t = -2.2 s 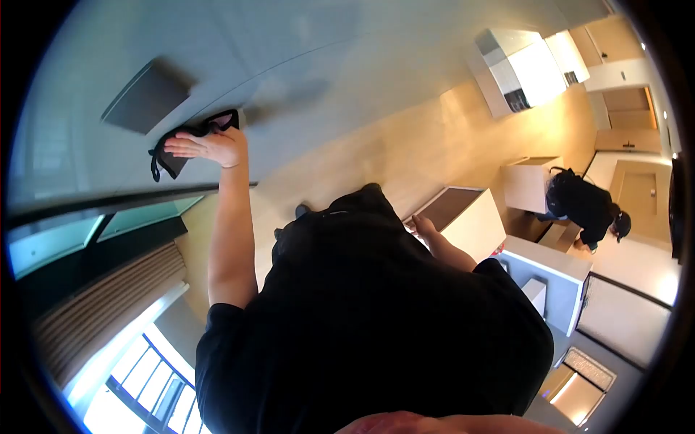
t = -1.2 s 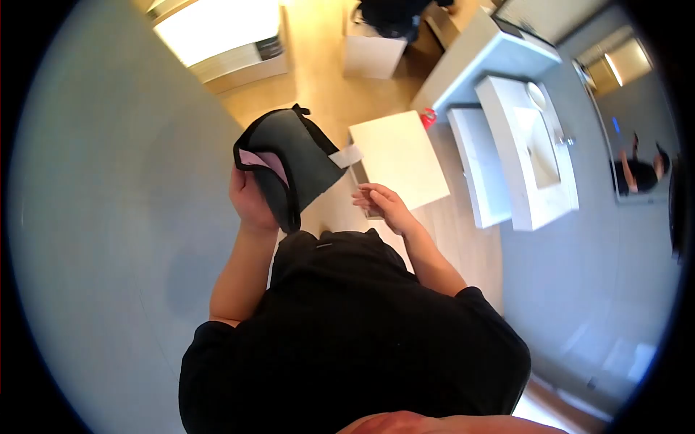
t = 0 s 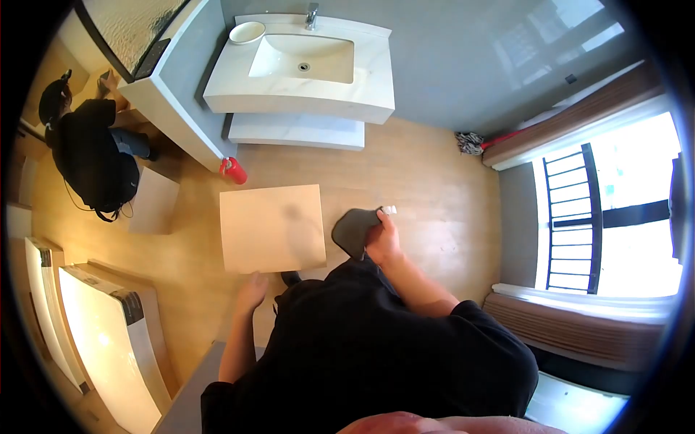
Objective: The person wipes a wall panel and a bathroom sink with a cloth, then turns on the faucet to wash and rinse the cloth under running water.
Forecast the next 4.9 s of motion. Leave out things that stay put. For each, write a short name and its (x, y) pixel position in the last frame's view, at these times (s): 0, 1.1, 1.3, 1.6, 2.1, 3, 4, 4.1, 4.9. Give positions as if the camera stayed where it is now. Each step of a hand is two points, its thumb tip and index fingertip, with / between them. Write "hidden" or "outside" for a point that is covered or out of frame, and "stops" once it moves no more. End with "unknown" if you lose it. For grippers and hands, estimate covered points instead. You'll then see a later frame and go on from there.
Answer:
dark gray and pink cloth: (356, 231) (376, 75) (362, 79) (349, 81) (260, 71) (333, 87) (354, 98) (372, 100) (371, 71)
left hand: (264, 279)/(257, 275) (323, 173)/(314, 176) (300, 157)/(293, 160) (259, 96)/(256, 95) (230, 71)/(232, 65) (239, 70)/(237, 65) (241, 75)/(237, 66) (243, 75)/(237, 66) (258, 78)/(252, 68)
right hand: (377, 213)/(367, 210) (375, 93)/(379, 91) (361, 88)/(366, 86) (341, 83)/(356, 69) (250, 82)/(251, 69) (334, 83)/(336, 74) (352, 94)/(359, 86) (371, 94)/(383, 88) (365, 64)/(380, 61)

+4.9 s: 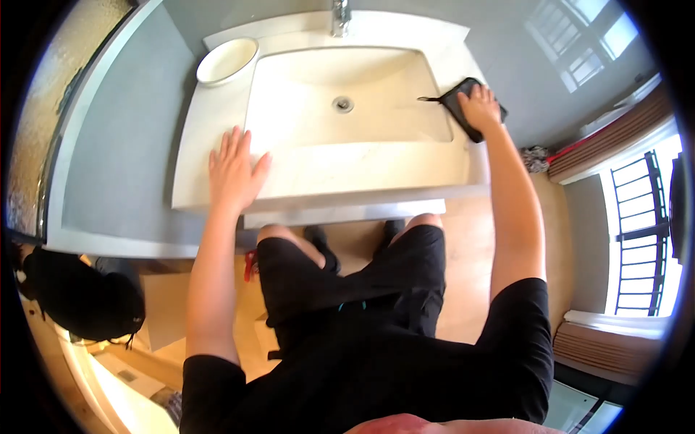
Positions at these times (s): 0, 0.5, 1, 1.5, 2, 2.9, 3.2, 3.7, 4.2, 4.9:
dark gray and pink cloth: (467, 106) (441, 56) (368, 47) (330, 48) (290, 49) (275, 78) (352, 96) (397, 159) (266, 178) (457, 151)
left hand: (265, 157)/(245, 134) (259, 151)/(247, 127) (262, 153)/(245, 130) (261, 155)/(241, 133) (261, 153)/(243, 131) (256, 155)/(238, 137) (217, 150)/(215, 126) (200, 150)/(209, 141) (212, 146)/(219, 137) (233, 144)/(230, 132)
right hand: (459, 94)/(477, 86) (435, 46)/(443, 37) (356, 38)/(370, 26) (317, 50)/(331, 35) (281, 59)/(275, 35) (276, 60)/(277, 64) (379, 58)/(355, 62) (384, 181)/(380, 150) (255, 220)/(250, 180) (427, 161)/(448, 136)

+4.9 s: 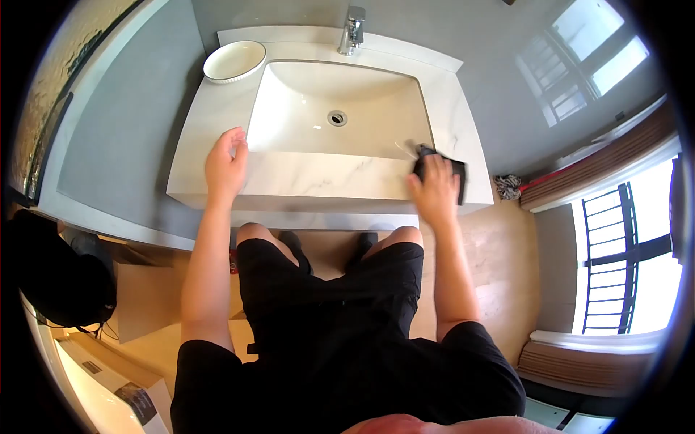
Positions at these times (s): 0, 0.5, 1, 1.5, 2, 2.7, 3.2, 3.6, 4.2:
dark gray and pink cloth: (439, 171) (412, 151) (269, 150) (362, 138) (287, 132) (359, 112) (339, 121) (340, 121) (329, 113)
right hand: (412, 178)/(432, 158) (406, 157)/(412, 157) (252, 149)/(259, 159) (347, 139)/(353, 131) (300, 147)/(283, 127) (365, 117)/(357, 112) (338, 137)/(328, 119) (346, 140)/(337, 120) (336, 129)/(324, 113)

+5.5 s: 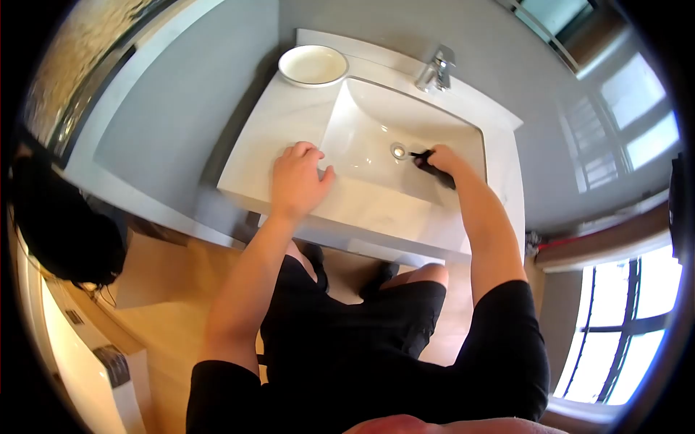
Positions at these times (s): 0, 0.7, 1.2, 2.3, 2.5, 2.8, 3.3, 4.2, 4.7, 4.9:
dark gray and pink cloth: (432, 166) (414, 175) (424, 151) (412, 134) (406, 126) (401, 127) (453, 139) (393, 107) (467, 129) (462, 128)
left hand: (325, 167)/(319, 157) (327, 171)/(320, 162) (327, 169)/(322, 160) (407, 124)/(402, 118) (400, 109)/(396, 114) (385, 100)/(384, 107) (378, 103)/(378, 106) (369, 93)/(365, 107) (371, 94)/(366, 104) (374, 96)/(372, 105)
right hand: (426, 163)/(428, 153) (404, 168)/(404, 156) (425, 146)/(420, 131) (428, 126)/(412, 114) (418, 125)/(411, 119) (428, 119)/(419, 115) (466, 131)/(465, 130) (383, 118)/(383, 120) (461, 134)/(464, 135) (454, 121)/(460, 129)

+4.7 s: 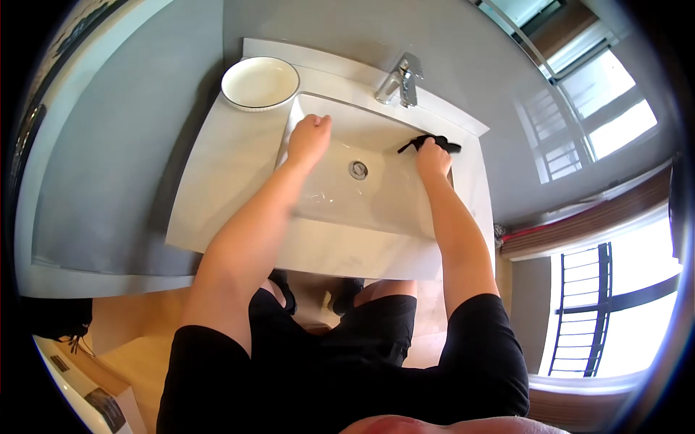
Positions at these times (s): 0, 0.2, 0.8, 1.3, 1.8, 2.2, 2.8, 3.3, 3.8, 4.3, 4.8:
dark gray and pink cloth: (432, 143) (426, 143) (313, 107) (333, 174) (375, 158) (368, 164) (357, 174) (354, 174) (352, 173) (350, 169) (358, 161)
left hand: (326, 117)/(321, 127) (330, 119)/(327, 128) (327, 113)/(326, 124) (332, 116)/(323, 121) (363, 153)/(357, 148) (360, 164)/(355, 163) (362, 157)/(362, 154) (359, 156)/(358, 148) (355, 153)/(354, 146) (354, 148)/(351, 142) (358, 143)/(360, 136)
right hand: (425, 149)/(428, 149) (418, 135)/(424, 142) (318, 116)/(323, 116) (335, 163)/(329, 156) (396, 143)/(384, 134) (389, 145)/(377, 140) (372, 162)/(376, 142) (441, 89)/(432, 87) (447, 76)/(435, 77) (453, 79)/(444, 78) (367, 146)/(368, 145)

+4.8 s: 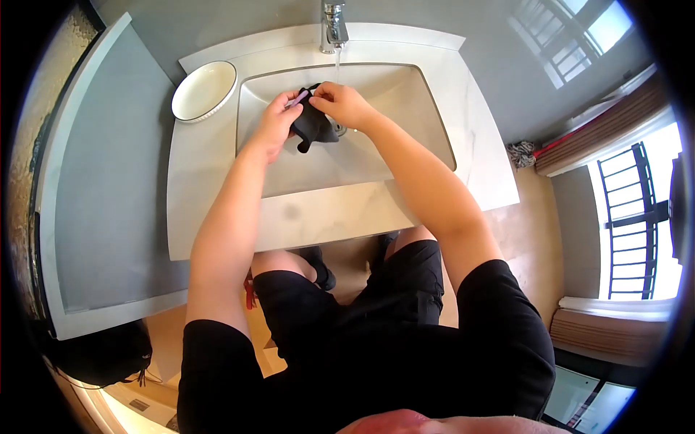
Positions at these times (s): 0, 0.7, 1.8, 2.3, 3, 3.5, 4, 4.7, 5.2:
dark gray and pink cloth: (312, 120) (337, 109) (345, 109) (336, 110) (328, 110) (326, 99) (345, 106) (332, 105) (333, 102)
left hand: (300, 104)/(305, 96) (320, 106)/(318, 96) (335, 88)/(337, 86) (332, 85)/(337, 81) (327, 85)/(323, 84) (321, 74)/(317, 74) (328, 82)/(326, 86) (321, 73)/(320, 73) (320, 74)/(317, 76)
right hand: (313, 102)/(318, 101) (332, 84)/(335, 90) (345, 83)/(344, 81) (338, 91)/(333, 79) (340, 91)/(339, 77) (350, 95)/(349, 95) (361, 66)/(359, 65) (346, 80)/(345, 73) (353, 77)/(355, 78)

